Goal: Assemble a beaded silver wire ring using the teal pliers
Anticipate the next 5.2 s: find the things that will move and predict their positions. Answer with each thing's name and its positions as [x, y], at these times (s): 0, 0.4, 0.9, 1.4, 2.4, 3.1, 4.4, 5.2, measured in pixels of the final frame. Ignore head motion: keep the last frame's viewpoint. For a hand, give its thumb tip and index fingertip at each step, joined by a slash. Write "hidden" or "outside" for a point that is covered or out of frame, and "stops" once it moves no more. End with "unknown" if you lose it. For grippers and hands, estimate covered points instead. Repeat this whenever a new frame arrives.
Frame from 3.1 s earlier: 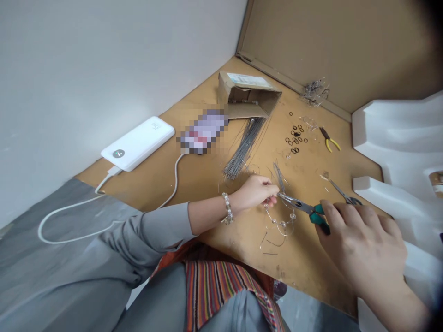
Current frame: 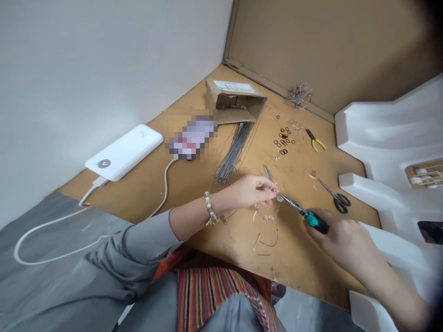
teal-handled needle-nose pliers: [307, 215] [303, 216] [307, 223] [314, 224] [315, 225] [316, 229] stops
beaded silver wire ring: [267, 205] [263, 210] [262, 216] [259, 229] [260, 233] [257, 235] stops
left hand: [276, 197]/[279, 193] [270, 197]/[274, 197] [272, 207]/[271, 207] [270, 215]/[268, 217] [275, 226]/[271, 226] [272, 230]/[271, 230] [274, 233]/[271, 233] [274, 233]/[271, 233]
right hand: [309, 222]/[309, 217] [311, 223]/[312, 219] [315, 229]/[315, 216] [330, 226]/[320, 212] [321, 220]/[314, 210] [322, 223]/[313, 211] [324, 224]/[317, 212] [324, 226]/[316, 213]

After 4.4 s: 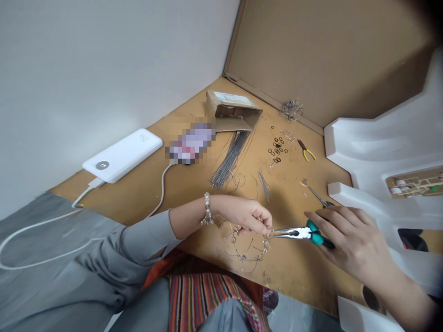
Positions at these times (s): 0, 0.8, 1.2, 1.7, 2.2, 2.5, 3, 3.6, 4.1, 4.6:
teal-handled needle-nose pliers: [309, 233] [307, 234] [305, 236] [305, 238] [303, 228] [306, 213] [295, 214] [302, 217] stops
beaded silver wire ring: [251, 241] [250, 241] [250, 241] [251, 241] [253, 234] [257, 210] [265, 204] [268, 212] [270, 211] [272, 193]
left hand: [267, 237]/[264, 236] [267, 236]/[264, 236] [266, 236]/[265, 236] [267, 237]/[266, 236] [268, 225]/[266, 226] [267, 198]/[262, 203] [269, 187]/[267, 192] [273, 197]/[270, 203] [272, 199]/[267, 199] [269, 184]/[259, 185]
right hand: [312, 228]/[306, 217] [312, 230]/[306, 218] [312, 230]/[303, 219] [312, 231]/[305, 223] [308, 225]/[305, 213] [307, 220]/[310, 212] [291, 216]/[295, 205] [281, 199]/[269, 201] [284, 199]/[274, 203] [288, 199]/[278, 194]

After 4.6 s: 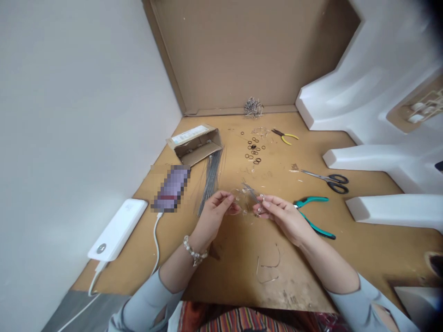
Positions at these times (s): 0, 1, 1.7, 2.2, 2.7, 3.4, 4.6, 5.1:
beaded silver wire ring: [248, 202] [249, 217] [249, 211] [249, 212] [249, 214] [246, 223] [247, 211] [253, 209]
left hand: [237, 197]/[233, 200] [245, 208]/[249, 206] [243, 203]/[244, 200] [245, 206]/[242, 205] [245, 209]/[246, 212] [244, 206]/[244, 215] [239, 201]/[236, 201] [252, 218]/[249, 206]
right hand: [264, 202]/[258, 199] [258, 212]/[251, 201] [259, 206]/[253, 205] [259, 207]/[255, 202] [259, 207]/[257, 204] [259, 213]/[254, 213] [259, 211]/[255, 200] [266, 202]/[262, 196]

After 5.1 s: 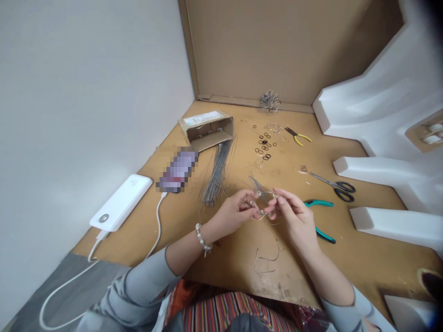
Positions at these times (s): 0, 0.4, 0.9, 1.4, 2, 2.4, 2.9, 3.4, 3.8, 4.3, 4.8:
beaded silver wire ring: [262, 203] [259, 194] [257, 213] [259, 224] [257, 228] [255, 226] [256, 217] [257, 209] [257, 223] [253, 212] [259, 219]
left hand: [260, 212]/[257, 199] [255, 199]/[251, 194] [255, 198]/[253, 197] [258, 204]/[256, 209] [260, 206]/[257, 201] [257, 207]/[265, 206] [252, 197]/[250, 197] [251, 196]/[250, 194] [258, 204]/[257, 205] [248, 190]/[245, 194] [259, 203]/[255, 207]
right hand: [278, 198]/[273, 191] [276, 201]/[271, 187] [269, 203]/[261, 202] [263, 209]/[257, 210] [257, 214]/[254, 217] [260, 210]/[253, 223] [264, 208]/[257, 198] [268, 204]/[262, 193] [263, 206]/[260, 206] [270, 203]/[264, 198] [265, 205]/[262, 209]

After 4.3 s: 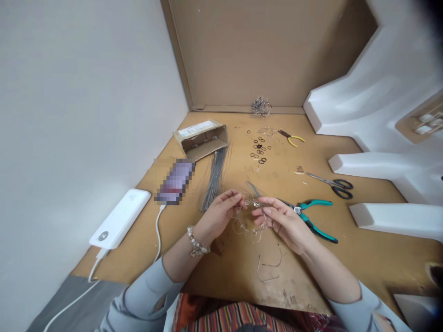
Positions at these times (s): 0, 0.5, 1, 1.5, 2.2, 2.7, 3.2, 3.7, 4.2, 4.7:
beaded silver wire ring: [250, 218] [256, 224] [253, 225] [253, 228] [254, 223] [254, 211] [250, 222] [246, 217] [236, 216] [241, 225]
left hand: [243, 196]/[241, 200] [255, 208]/[252, 212] [254, 208]/[250, 213] [253, 209]/[249, 214] [255, 208]/[249, 214] [250, 202]/[247, 200] [252, 208]/[252, 212] [246, 204]/[247, 207] [242, 204]/[242, 209] [248, 213]/[246, 218]
right hand: [265, 208]/[260, 202] [261, 210]/[259, 214] [258, 214]/[256, 213] [259, 213]/[262, 216] [259, 212]/[257, 211] [268, 204]/[262, 201] [257, 210]/[255, 207] [266, 207]/[263, 200] [295, 221]/[291, 220] [270, 192]/[268, 194]

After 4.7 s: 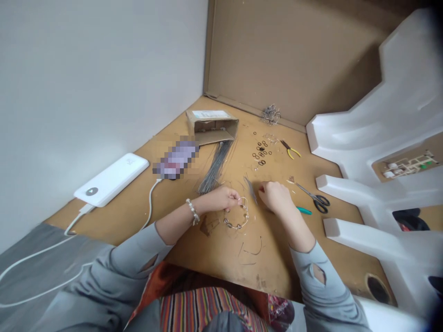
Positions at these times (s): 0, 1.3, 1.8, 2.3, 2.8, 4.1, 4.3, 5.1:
short thin silver wire piece: hidden hidden [263, 171] [266, 177] [269, 173] [274, 166] [273, 167] [272, 169]
left hand: [243, 203]/[240, 208] [254, 180]/[254, 182] [261, 172]/[261, 173] [269, 177]/[264, 174] [273, 174]/[265, 171] [276, 168]/[268, 171] stops
right hand: [265, 191]/[261, 193] [263, 181]/[260, 186] [263, 174]/[263, 177] [270, 179]/[268, 180] [272, 176]/[271, 176] [279, 169]/[275, 169] [275, 171]/[272, 170] [273, 172]/[272, 172]

